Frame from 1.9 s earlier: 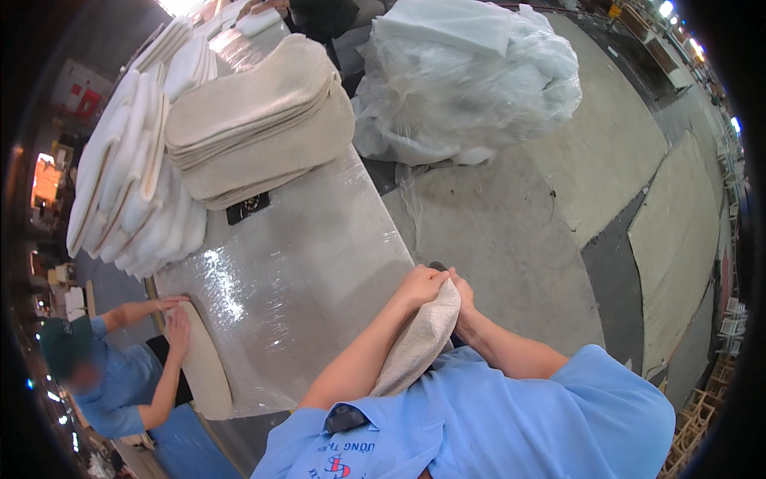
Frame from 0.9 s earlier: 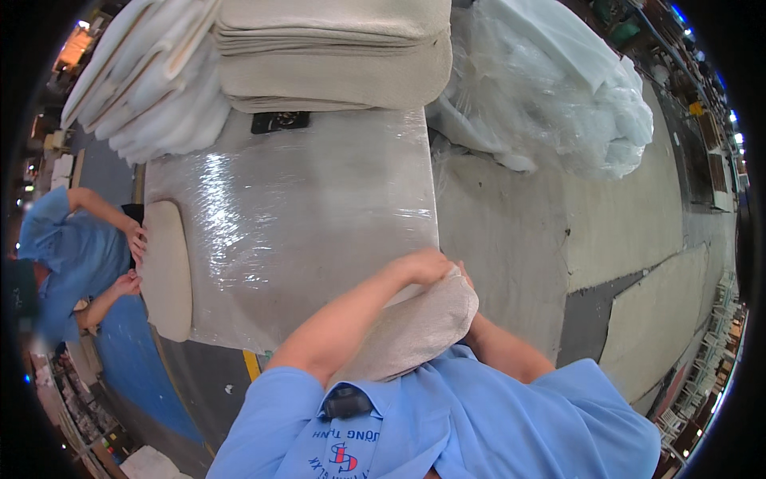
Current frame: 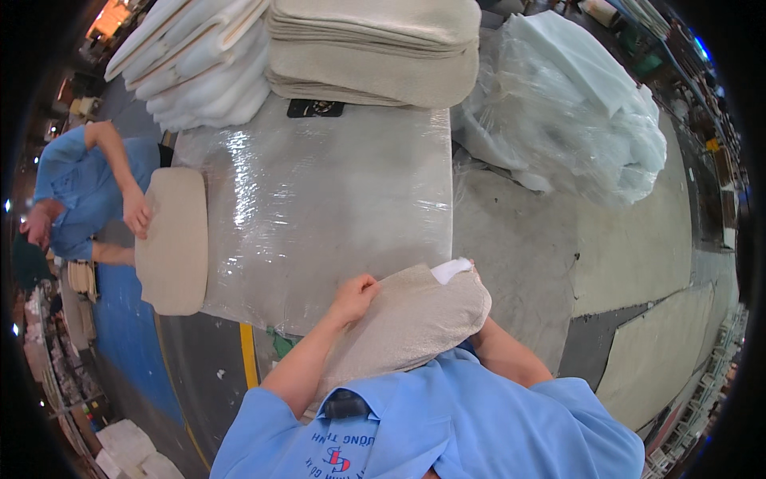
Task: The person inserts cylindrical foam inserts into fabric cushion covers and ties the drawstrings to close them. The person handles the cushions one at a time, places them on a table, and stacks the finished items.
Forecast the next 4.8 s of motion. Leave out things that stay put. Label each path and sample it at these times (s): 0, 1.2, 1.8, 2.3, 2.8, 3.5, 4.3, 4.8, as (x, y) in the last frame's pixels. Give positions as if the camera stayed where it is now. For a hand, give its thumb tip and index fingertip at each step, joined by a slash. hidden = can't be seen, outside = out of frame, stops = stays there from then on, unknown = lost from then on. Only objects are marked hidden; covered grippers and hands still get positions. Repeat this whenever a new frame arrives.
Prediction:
beige fabric cushion with white foam insert: (401, 326) (390, 312) (406, 327) (412, 337) (412, 334) (405, 334) (410, 333) (396, 337)
left hand: (381, 283)/(378, 288) (464, 279)/(446, 278) (470, 286)/(458, 285) (459, 284)/(452, 283) (462, 285)/(452, 280) (428, 287)/(434, 282) (438, 269)/(433, 265) (389, 287)/(381, 288)
right hand: (469, 260)/(446, 261) (461, 271)/(438, 279) (466, 282)/(448, 283) (449, 287)/(438, 280) (452, 282)/(444, 280) (459, 278)/(446, 284) (464, 278)/(443, 284) (477, 278)/(449, 285)

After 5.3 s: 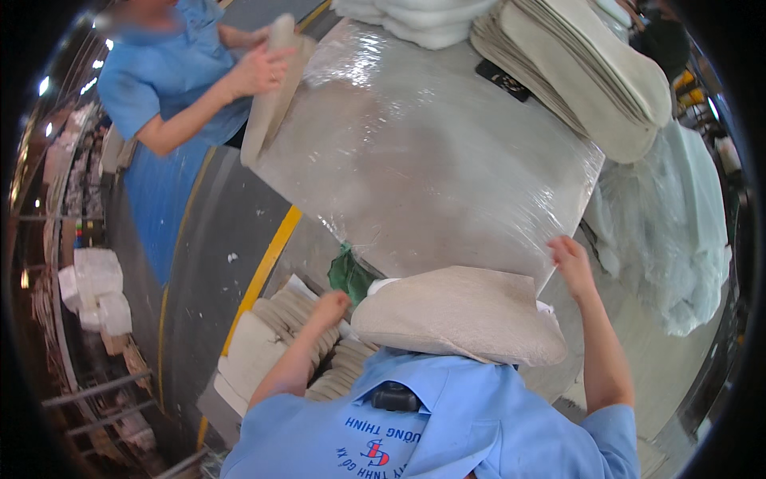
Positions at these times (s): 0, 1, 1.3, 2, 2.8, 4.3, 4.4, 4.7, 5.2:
beige fabric cushion with white foam insert: (457, 315) (556, 318) (609, 330) (502, 272) (503, 280) (530, 323) (530, 323) (534, 322) (524, 314)
left hand: (354, 298)/(354, 294) (556, 319)/(576, 287) (621, 309)/(621, 263) (522, 263)/(496, 258) (534, 255)/(527, 260) (572, 270)/(559, 269) (573, 271)/(559, 270) (576, 272)/(563, 272) (571, 269)/(556, 268)
right hand: (551, 243)/(546, 252) (617, 308)/(605, 312) (630, 308)/(624, 301) (538, 279)/(531, 266) (551, 293)/(543, 281) (540, 294)/(531, 287) (539, 294)/(531, 287) (535, 296)/(526, 290) (543, 290)/(533, 292)

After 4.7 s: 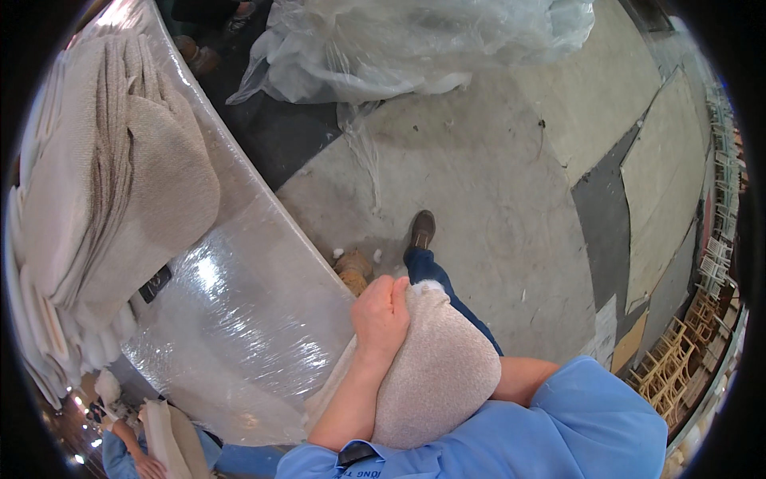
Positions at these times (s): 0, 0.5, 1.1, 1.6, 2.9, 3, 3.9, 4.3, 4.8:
beige fabric cushion with white foam insert: (431, 369) (418, 365) (424, 371) (426, 374) (429, 380) (428, 380) (433, 367) (429, 371) (408, 365)
left hand: (405, 278)/(394, 296) (400, 271)/(388, 289) (418, 274)/(406, 285) (416, 280)/(405, 294) (420, 300)/(410, 315) (419, 299)/(407, 312) (411, 280)/(399, 295) (401, 288)/(391, 296) (396, 278)/(385, 284)
right hand: (416, 305)/(403, 316) (412, 302)/(410, 306) (428, 285)/(445, 280) (430, 293)/(452, 287) (432, 302)/(441, 294) (431, 302)/(438, 294) (417, 288)/(417, 288) (395, 296)/(392, 301) (393, 287)/(389, 292)

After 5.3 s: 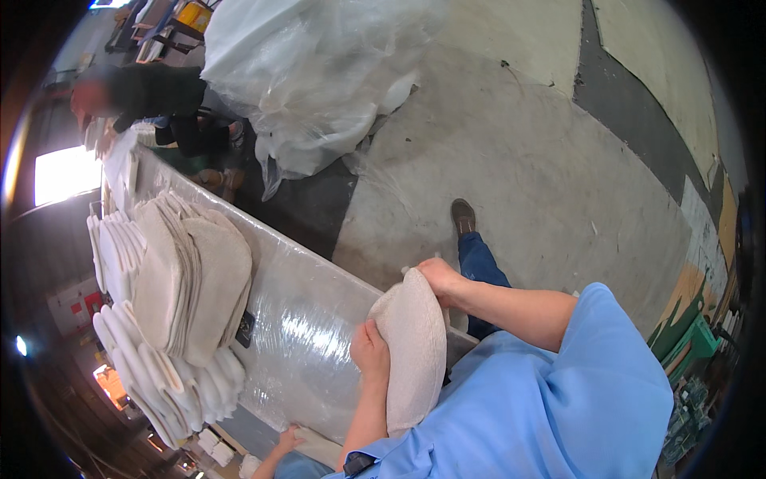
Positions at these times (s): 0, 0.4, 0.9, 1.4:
beige fabric cushion with white foam insert: (412, 350) (416, 347) (428, 347) (426, 347)
left hand: (370, 321)/(374, 331) (374, 316)/(373, 323) (369, 351)/(372, 351) (332, 366)/(344, 362)
right hand: (404, 275)/(405, 282) (410, 271)/(407, 280) (381, 320)/(369, 304) (383, 318)/(384, 305)

